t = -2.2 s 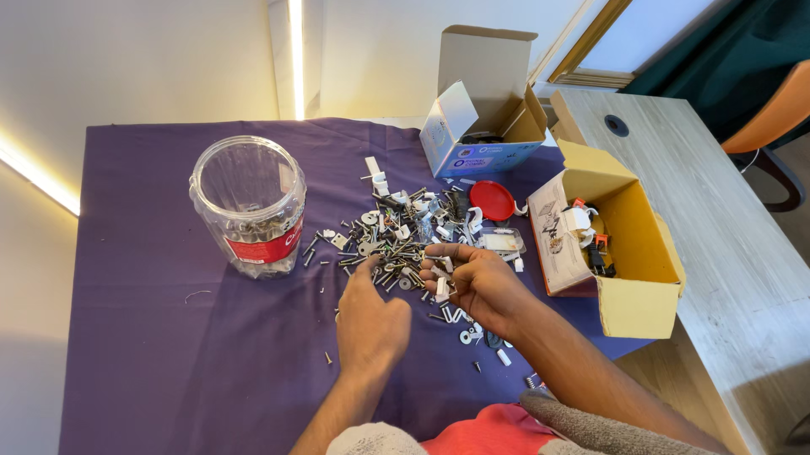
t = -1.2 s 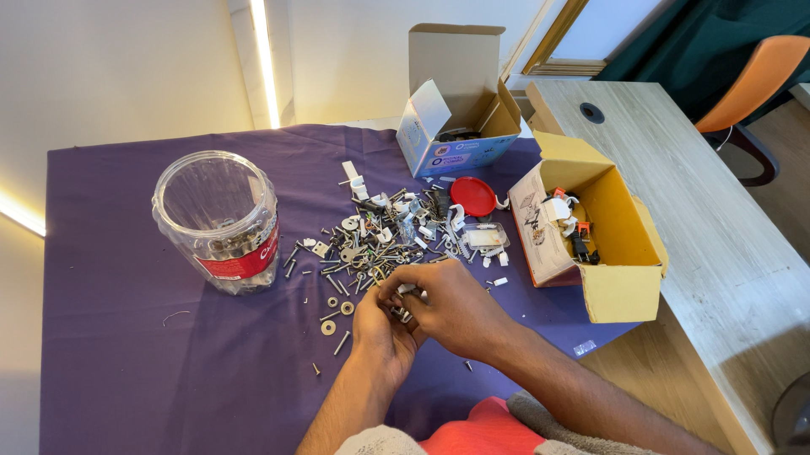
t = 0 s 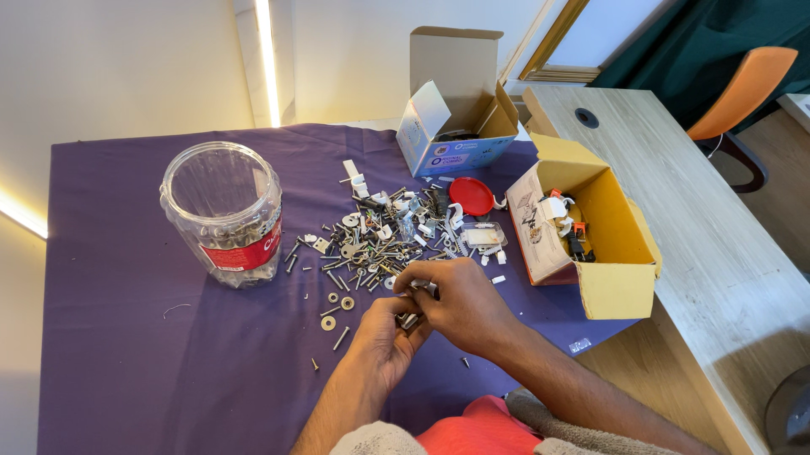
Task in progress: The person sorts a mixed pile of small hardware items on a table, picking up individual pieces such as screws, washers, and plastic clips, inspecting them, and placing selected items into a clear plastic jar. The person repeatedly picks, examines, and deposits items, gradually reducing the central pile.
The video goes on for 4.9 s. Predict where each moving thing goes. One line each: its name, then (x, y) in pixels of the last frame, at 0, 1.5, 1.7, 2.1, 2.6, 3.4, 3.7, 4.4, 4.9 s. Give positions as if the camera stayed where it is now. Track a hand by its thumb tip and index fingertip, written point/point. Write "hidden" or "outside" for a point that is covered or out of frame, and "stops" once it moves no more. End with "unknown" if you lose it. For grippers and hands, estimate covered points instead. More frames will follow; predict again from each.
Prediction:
handful of metal screws and clips: (409, 320) (385, 315) (382, 308) hidden hidden hidden hidden hidden hidden
white plastic hook clip: hidden (418, 275) (416, 275) (414, 276) (414, 276) (412, 276) (414, 276) (414, 276) (416, 249)
left hand: (413, 302)/(421, 295) (404, 290)/(403, 278) (401, 285)/(400, 269) (411, 286)/(413, 271) (412, 278)/(413, 277) (408, 271)/(401, 283) (410, 272)/(406, 278) (409, 286)/(396, 265) (370, 256)/(388, 248)
right hand: (414, 294)/(398, 286) (431, 272)/(421, 262) (431, 278)/(423, 279) (423, 281)/(419, 280) (426, 280)/(419, 276) (421, 282)/(420, 275) (425, 280)/(421, 275) (427, 282)/(421, 276) (432, 252)/(426, 242)

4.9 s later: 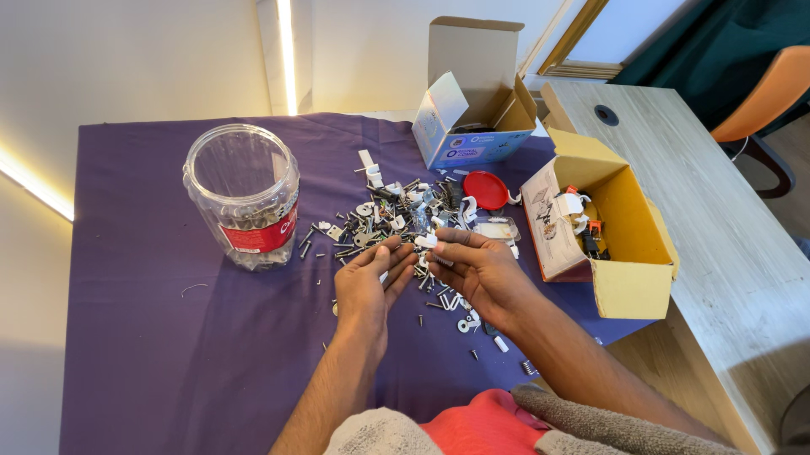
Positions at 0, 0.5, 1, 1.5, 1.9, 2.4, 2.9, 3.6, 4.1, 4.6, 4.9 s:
handful of metal screws and clips: hidden hidden hidden (382, 264) (385, 271) (400, 226) (406, 217) (436, 219) (432, 245) (437, 264) (440, 253)
white plastic hook clip: (428, 240) (415, 245) (420, 263) (552, 201) (590, 200) hidden hidden hidden hidden hidden hidden
small white plastic cable clip: hidden hidden hidden (404, 269) (395, 264) (396, 210) (414, 203) (409, 220) (421, 207) (417, 212) (380, 256)
left hand: (382, 247)/(399, 240) (404, 236)/(410, 238) (414, 253)/(413, 253) (376, 281)/(381, 255) (395, 259)/(405, 251) (370, 195)/(406, 186) (358, 168)/(420, 168) (402, 221)/(405, 188) (411, 200)/(416, 181) (409, 208)/(412, 189) (374, 240)/(377, 242)
right hand: (443, 245)/(438, 235) (428, 244)/(426, 234) (418, 278)/(411, 254) (552, 208)/(542, 200) (492, 245)/(484, 232) (431, 232)/(426, 211) (411, 225)/(409, 195) (442, 212)/(435, 209) (450, 237)/(428, 230) (446, 251)/(427, 237) (449, 235)/(429, 234)

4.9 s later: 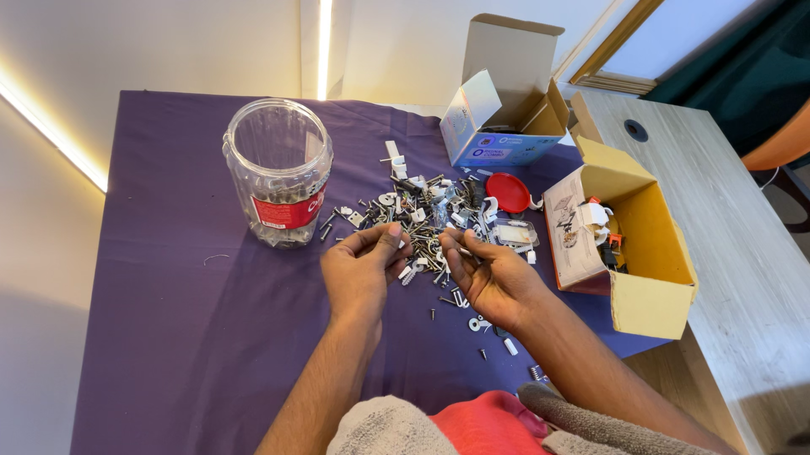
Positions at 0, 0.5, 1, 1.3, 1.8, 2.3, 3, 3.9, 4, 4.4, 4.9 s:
handful of metal screws and clips: (458, 246) (337, 96) hidden hidden hidden hidden hidden hidden hidden hidden hidden
small white plastic cable clip: (400, 243) (355, 264) (371, 259) (409, 229) (429, 221) (441, 259) hidden hidden hidden hidden hidden
small clear packet of screws: (440, 212) (440, 212) (440, 212) (440, 212) (440, 212) (440, 212) (440, 212) (440, 212) (440, 212) (459, 216) (477, 214)
left hand: (396, 226)/(398, 229) (353, 247)/(355, 255) (364, 249)/(370, 242) (397, 222)/(403, 210) (426, 219)/(415, 201) (432, 255)/(424, 234) (385, 309)/(392, 273) (375, 307)/(388, 273) (378, 307)/(389, 274) (382, 309)/(390, 274) (385, 290)/(398, 247)
right hand: (469, 230)/(449, 227) (360, 20)/(312, 58) (417, 150)/(395, 140) (424, 224)/(418, 213) (437, 225)/(435, 211) (459, 260)/(448, 255) (501, 197)/(500, 188) (450, 260)/(457, 226) (453, 243)/(460, 215) (452, 222)/(453, 211) (481, 221)/(484, 206)

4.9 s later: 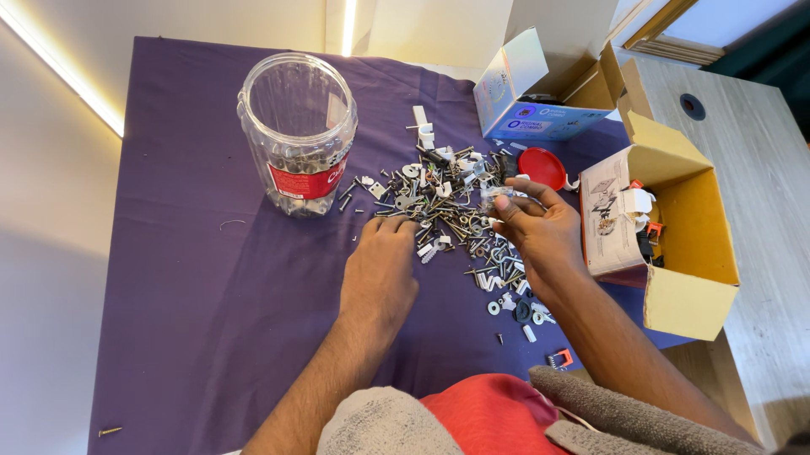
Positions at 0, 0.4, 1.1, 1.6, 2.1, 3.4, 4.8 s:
small clear packet of screws: (502, 195) (484, 203) (459, 198) (431, 185) hidden hidden hidden
bunch of metal screws and hooks: hidden hidden hidden hidden hidden (441, 215) (467, 219)
left hand: (397, 268)/(414, 224) (477, 204)/(469, 198) (444, 195)/(424, 157) (423, 189)/(417, 182) (341, 142)/(316, 86) (376, 278)/(359, 210) (459, 230)/(444, 216)
right hand: (503, 201)/(508, 186) (488, 206)/(481, 201) (487, 197)/(474, 191) (458, 172)/(445, 162) (460, 194)/(443, 189) (435, 227)/(436, 212) (469, 235)/(457, 200)

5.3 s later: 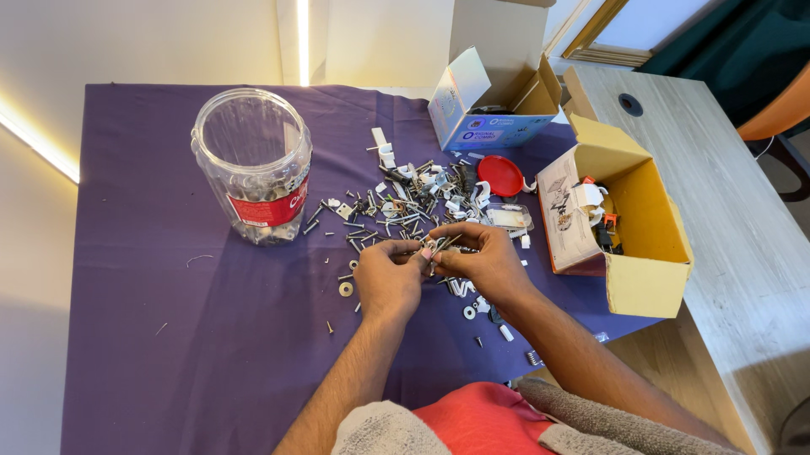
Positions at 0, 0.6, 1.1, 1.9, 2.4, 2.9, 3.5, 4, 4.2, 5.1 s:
bunch of metal screws and hooks: (439, 245) (458, 244) (440, 240) hidden hidden hidden hidden hidden hidden hidden
white cable clip with nail: (428, 250) (418, 255) (423, 261) (421, 249) (426, 257) (430, 269) (436, 270) (433, 260) (433, 259) (448, 253)
left hand: (426, 248)/(419, 247) (407, 243)/(408, 236) (416, 248)/(423, 243) (417, 233)/(420, 237) (417, 248)/(401, 239) (418, 254)/(420, 223) (427, 258)/(419, 211) (438, 267)/(432, 254) (438, 267)/(432, 251) (450, 261)/(448, 255)
right hand: (436, 254)/(430, 237) (455, 233)/(452, 234) (456, 227)/(447, 229) (426, 256)/(414, 241) (428, 260)/(417, 252) (432, 249)/(425, 273) (440, 246)/(444, 271) (439, 246)/(442, 269) (441, 245)/(442, 269) (455, 241)/(464, 257)

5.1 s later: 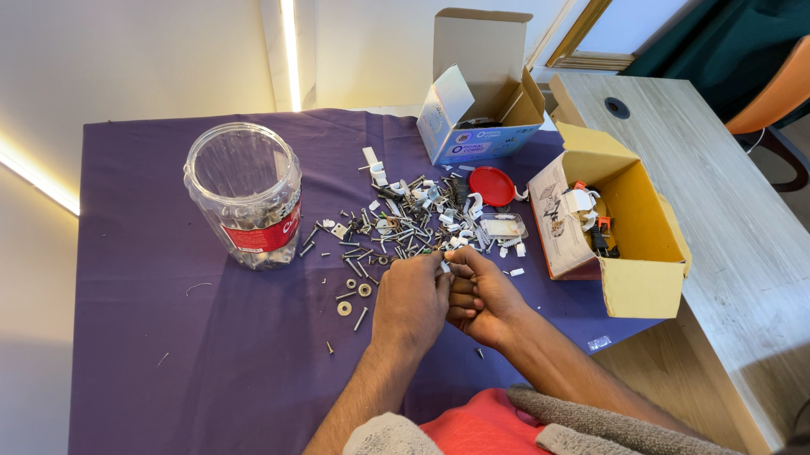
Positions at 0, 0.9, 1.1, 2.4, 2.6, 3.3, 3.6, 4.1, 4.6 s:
white cable clip with nail: (444, 267) (437, 309) stops
left hand: (446, 275)/(443, 269) (432, 314)/(434, 301) (434, 319)/(435, 310) (437, 317)/(429, 309) (435, 318)/(432, 306) (443, 320)/(433, 307) (442, 320)/(432, 307) (444, 311)/(429, 306) (439, 310)/(432, 301)
right hand: (451, 254)/(460, 270) (443, 300)/(451, 311) (437, 303)/(446, 323) (432, 304)/(441, 320) (436, 304)/(443, 324) (442, 298)/(445, 299) stops

